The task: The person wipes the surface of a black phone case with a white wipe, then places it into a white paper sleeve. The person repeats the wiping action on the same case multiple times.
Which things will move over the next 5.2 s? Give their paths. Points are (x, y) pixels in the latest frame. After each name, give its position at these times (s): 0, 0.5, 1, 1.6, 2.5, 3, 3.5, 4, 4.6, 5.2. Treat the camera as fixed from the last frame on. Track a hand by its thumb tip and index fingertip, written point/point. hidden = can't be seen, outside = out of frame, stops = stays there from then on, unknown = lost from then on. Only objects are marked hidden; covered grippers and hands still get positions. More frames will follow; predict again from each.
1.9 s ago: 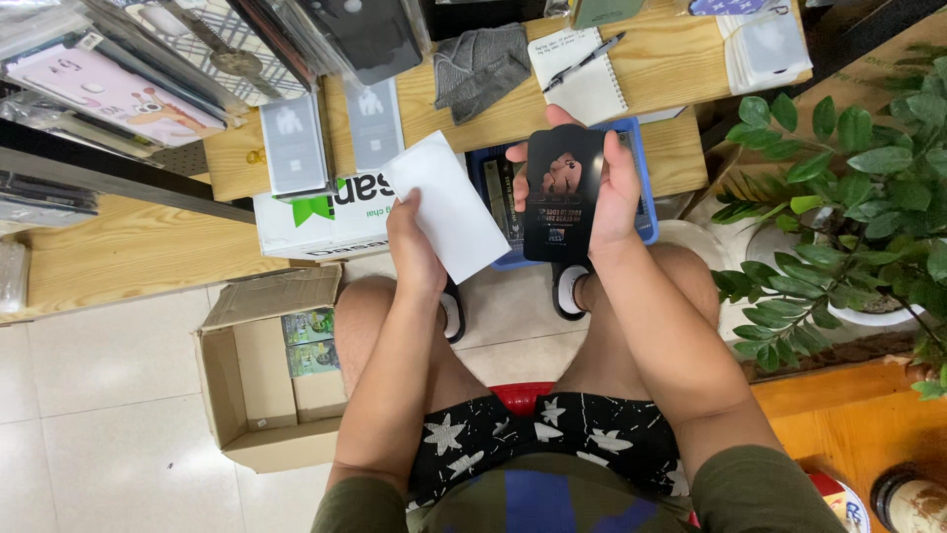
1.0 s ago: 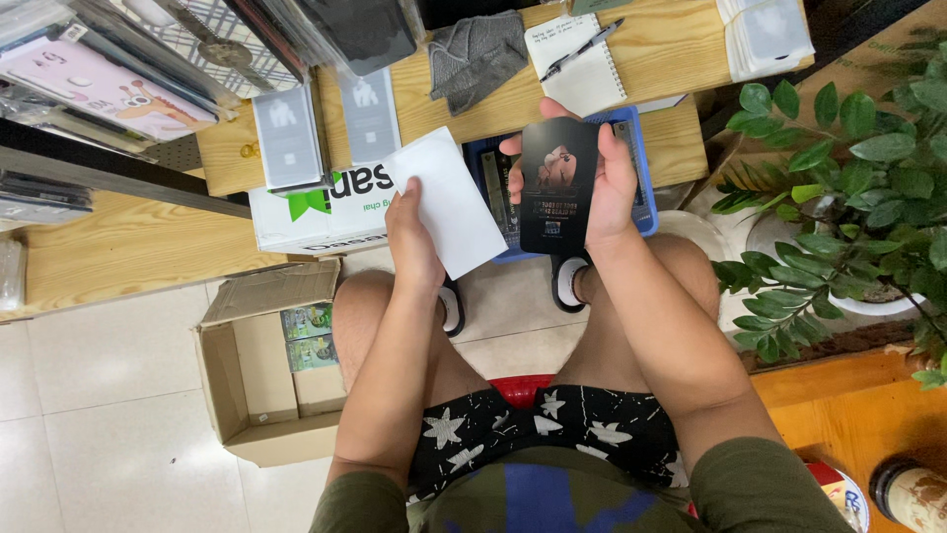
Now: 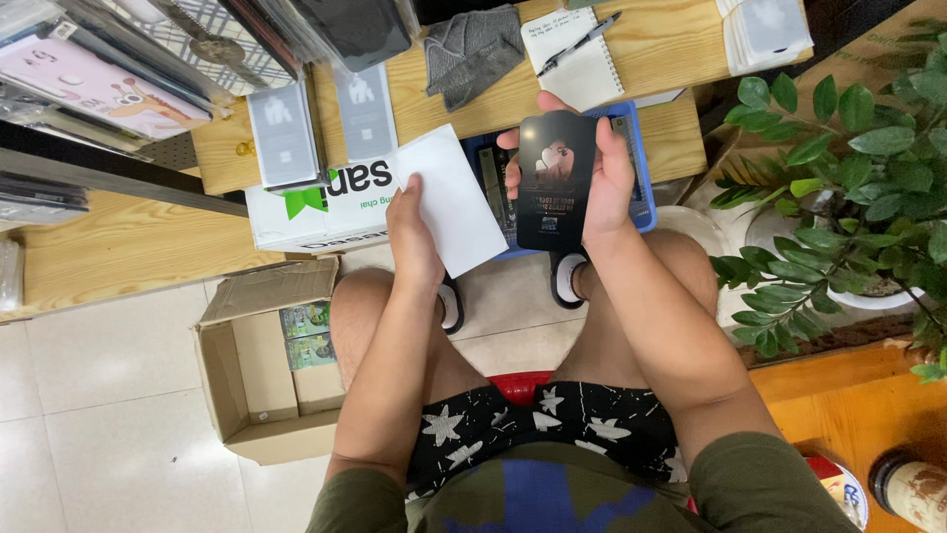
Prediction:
black phone screen protector with gorilla logo: (555, 182) (556, 181) (556, 184) (554, 183) (546, 168) (494, 170) (481, 198) (466, 191) (398, 179) (399, 171)
white paper sleeve: (447, 200) (447, 201) (448, 202) (448, 202) (466, 205) (486, 179) (468, 206) (455, 198) (397, 186) (397, 180)
small white wipe: hidden hidden hidden hidden hidden hidden hidden hidden (465, 201) (485, 185)
left hand: (413, 179)/(428, 175) (414, 180)/(426, 178) (415, 179)/(430, 179) (415, 179)/(430, 180) (453, 184)/(463, 183) (490, 198)/(497, 178) (450, 185)/(506, 190) (427, 174)/(481, 171) (350, 176)/(431, 156) (359, 176)/(434, 152)
right hand: (600, 120)/(542, 97) (602, 120)/(544, 94) (603, 123)/(544, 98) (599, 121)/(540, 98) (587, 103)/(536, 80) (487, 163)/(500, 119) (523, 164)/(520, 109) (473, 230)/(447, 159) (478, 213)/(469, 176) (504, 176)/(502, 175)

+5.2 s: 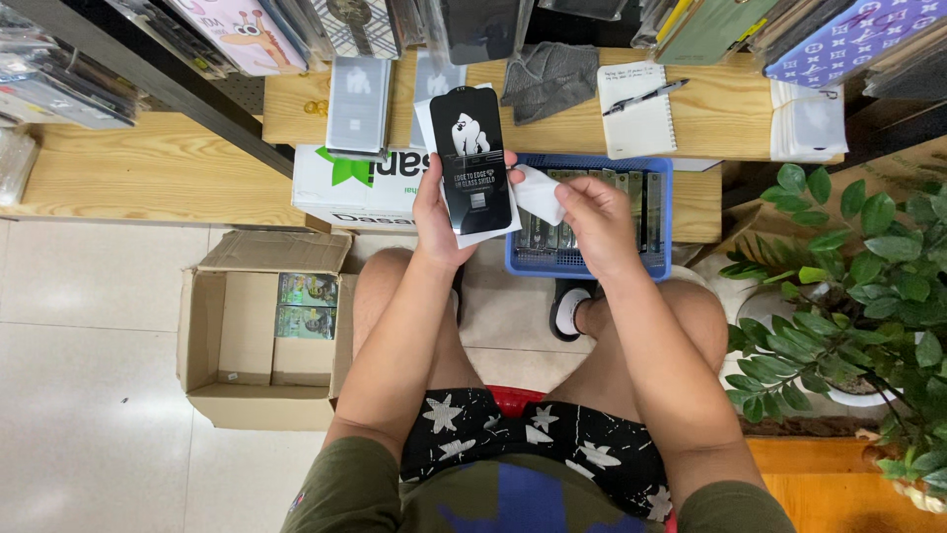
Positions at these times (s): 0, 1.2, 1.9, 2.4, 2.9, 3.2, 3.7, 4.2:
black phone screen protector with gorilla logo: (472, 160) (530, 192) (527, 197) (540, 207) (512, 186) (541, 201) (529, 202) (495, 182)
white paper sleeve: (468, 167) (519, 194) (516, 198) (509, 194) (501, 189) (510, 193) (526, 199) (492, 179)
small white wipe: (539, 195) (550, 170) (536, 183) (538, 178) (521, 198) (545, 172) (530, 182) (489, 227)
left hand: (435, 154)/(508, 151) (506, 175)/(535, 178) (490, 178)/(530, 184) (513, 199)/(546, 212) (479, 178)/(520, 173) (522, 181)/(552, 193) (498, 158)/(531, 162) (463, 164)/(520, 173)
right hand: (559, 191)/(557, 190) (552, 193)/(549, 173) (515, 234)/(523, 165) (515, 237)/(529, 161) (485, 260)/(496, 188) (520, 221)/(543, 150) (505, 237)/(509, 166) (481, 285)/(467, 225)

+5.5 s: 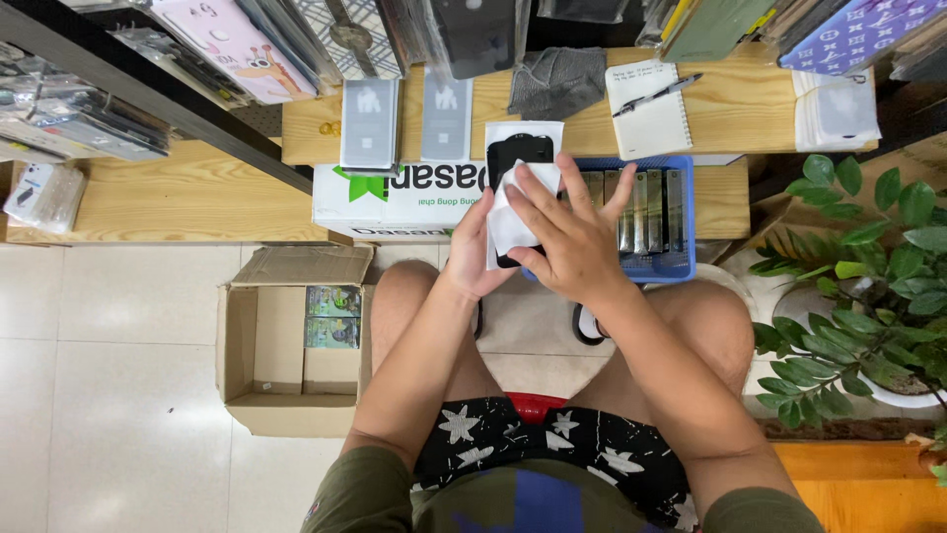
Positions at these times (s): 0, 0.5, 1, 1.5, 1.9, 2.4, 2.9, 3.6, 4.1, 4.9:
black phone screen protector with gorilla logo: (521, 200) (539, 211) (532, 210) (491, 197) (517, 209) (504, 197) (497, 193) (528, 217) (507, 208) (477, 187)
white paper sleeve: (522, 190) (542, 202) (532, 200) (484, 167) (512, 179) (497, 169) (486, 166) (529, 188) (510, 180) (470, 158)
small white wipe: (519, 209) (544, 186) (538, 177) (500, 219) (521, 195) (514, 202) (510, 207) (532, 196) (507, 231) (478, 251)
left hand: (489, 180)/(541, 183) (507, 188)/(543, 199) (501, 194)/(543, 202) (453, 176)/(514, 159) (476, 177)/(530, 174) (460, 171)/(512, 166) (453, 171)/(507, 162) (504, 177)/(533, 181) (467, 185)/(525, 193) (434, 171)/(510, 175)
right hand: (504, 254)/(503, 190) (506, 243)/(514, 173) (528, 231)/(532, 158) (484, 272)/(486, 205) (501, 242)/(512, 172) (491, 255)/(504, 190) (483, 257)/(500, 195) (506, 237)/(516, 172) (493, 284)/(485, 219) (481, 296)/(463, 252)

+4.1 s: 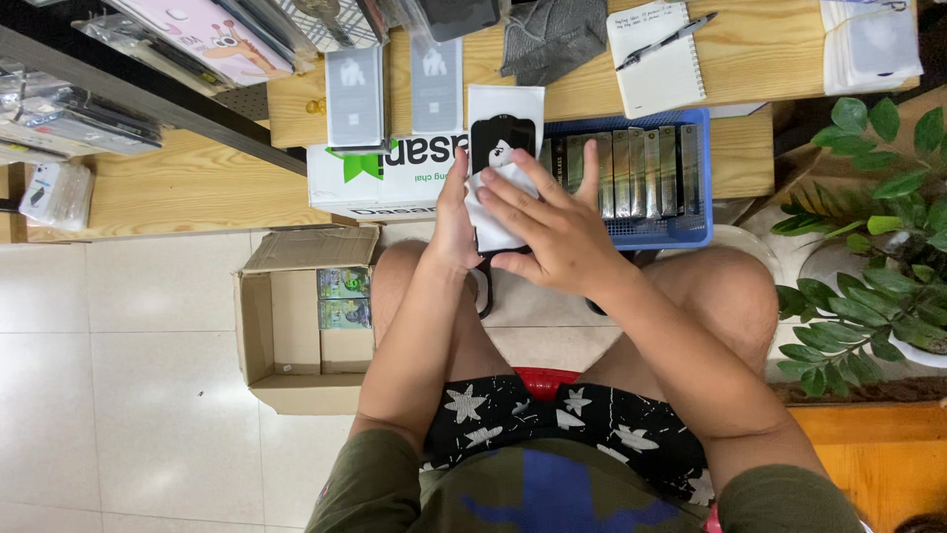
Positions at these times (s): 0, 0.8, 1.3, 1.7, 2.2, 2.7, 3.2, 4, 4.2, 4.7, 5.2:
black phone screen protector with gorilla logo: (503, 181) (469, 160) (461, 162) (511, 183) (526, 194) (473, 167) (498, 142) (472, 135) (481, 140) (504, 144) (486, 140)
white paper sleeve: (505, 151) (459, 129) (451, 130) (505, 145) (523, 159) (460, 127) (459, 124) (430, 113) (438, 119) (465, 133) (446, 130)
small white wipe: (500, 207) (472, 230) (472, 235) (507, 186) (526, 161) (487, 207) (501, 207) (505, 195) (497, 214) (508, 190) (496, 189)
left hand: (458, 159)/(523, 163) (422, 147)/(504, 145) (411, 138)/(490, 132) (471, 154)/(525, 158) (489, 147)/(538, 158) (430, 147)/(499, 143) (456, 148)/(540, 154) (435, 146)/(519, 135) (446, 155)/(522, 134) (471, 152)/(535, 141) (452, 149)/(520, 141)
right hand: (488, 265)/(477, 195) (477, 277)/(457, 232) (475, 285)/(457, 243) (498, 233)/(488, 167) (520, 215)/(519, 135) (485, 242)/(475, 205) (487, 248)/(479, 200) (504, 234)/(496, 189) (488, 257)/(478, 209) (505, 212)/(505, 152) (495, 233)/(490, 161)

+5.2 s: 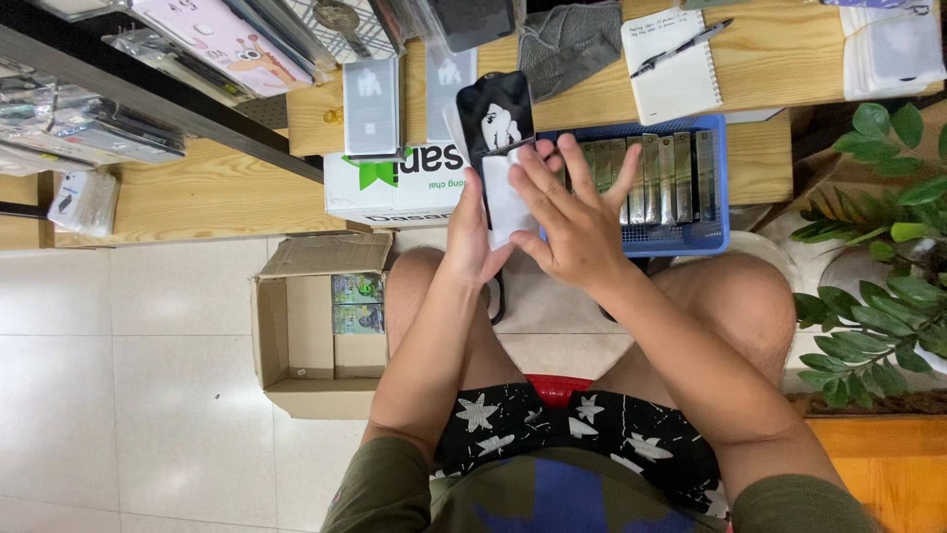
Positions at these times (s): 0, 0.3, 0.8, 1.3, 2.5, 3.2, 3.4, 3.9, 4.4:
black phone screen protector with gorilla logo: (502, 148) (518, 160) (478, 142) (471, 138) (551, 173) stops
white paper sleeve: (462, 139) (487, 145) (465, 134) (452, 137) (526, 167) (544, 169) (542, 169) (538, 169) (533, 167)
small white wipe: (511, 197) (518, 200) (493, 232) (494, 226) (563, 145) (567, 151) (561, 156) (575, 144) (575, 142)
left hand: (467, 158)/(535, 149) (490, 169)/(547, 172) (443, 162)/(515, 145) (443, 166)/(510, 138) (520, 185)/(555, 173) (531, 187)/(563, 184) (527, 185)/(560, 168) (528, 190)/(562, 209) (524, 187)/(565, 224)
right hand: (510, 240)/(506, 169) (503, 252)/(501, 173) (499, 280)/(484, 226) (489, 271)/(481, 217) (561, 201)/(579, 118) (539, 211)/(549, 131) (537, 219)/(554, 134) (560, 202)/(575, 121) (570, 200)/(581, 118)

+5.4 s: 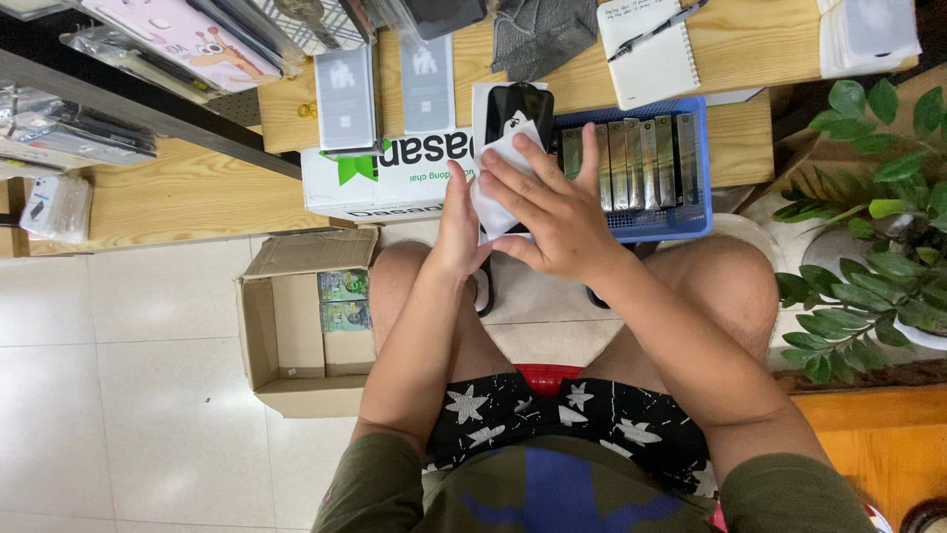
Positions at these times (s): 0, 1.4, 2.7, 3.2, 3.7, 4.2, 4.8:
black phone screen protector with gorilla logo: (516, 157) (516, 153) (514, 151) (458, 128) (481, 133) (525, 163) (440, 130)
white paper sleeve: (502, 155) (498, 161) (492, 156) (442, 135) (465, 140) (520, 160) (433, 132)
small white wipe: (503, 181) (529, 149) (532, 149) (491, 179) (496, 185) (523, 155) (486, 180)
left hand: (450, 161)/(525, 149) (484, 164)/(525, 140) (481, 160)/(513, 131) (424, 145)/(482, 119) (442, 145)/(504, 132) (486, 151)/(543, 147) (417, 149)/(476, 121)
right hand: (488, 248)/(477, 176) (518, 196)/(532, 119) (530, 194)/(538, 124) (465, 264)/(464, 202) (472, 257)/(474, 196) (498, 218)/(501, 142) (486, 245)/(477, 182)

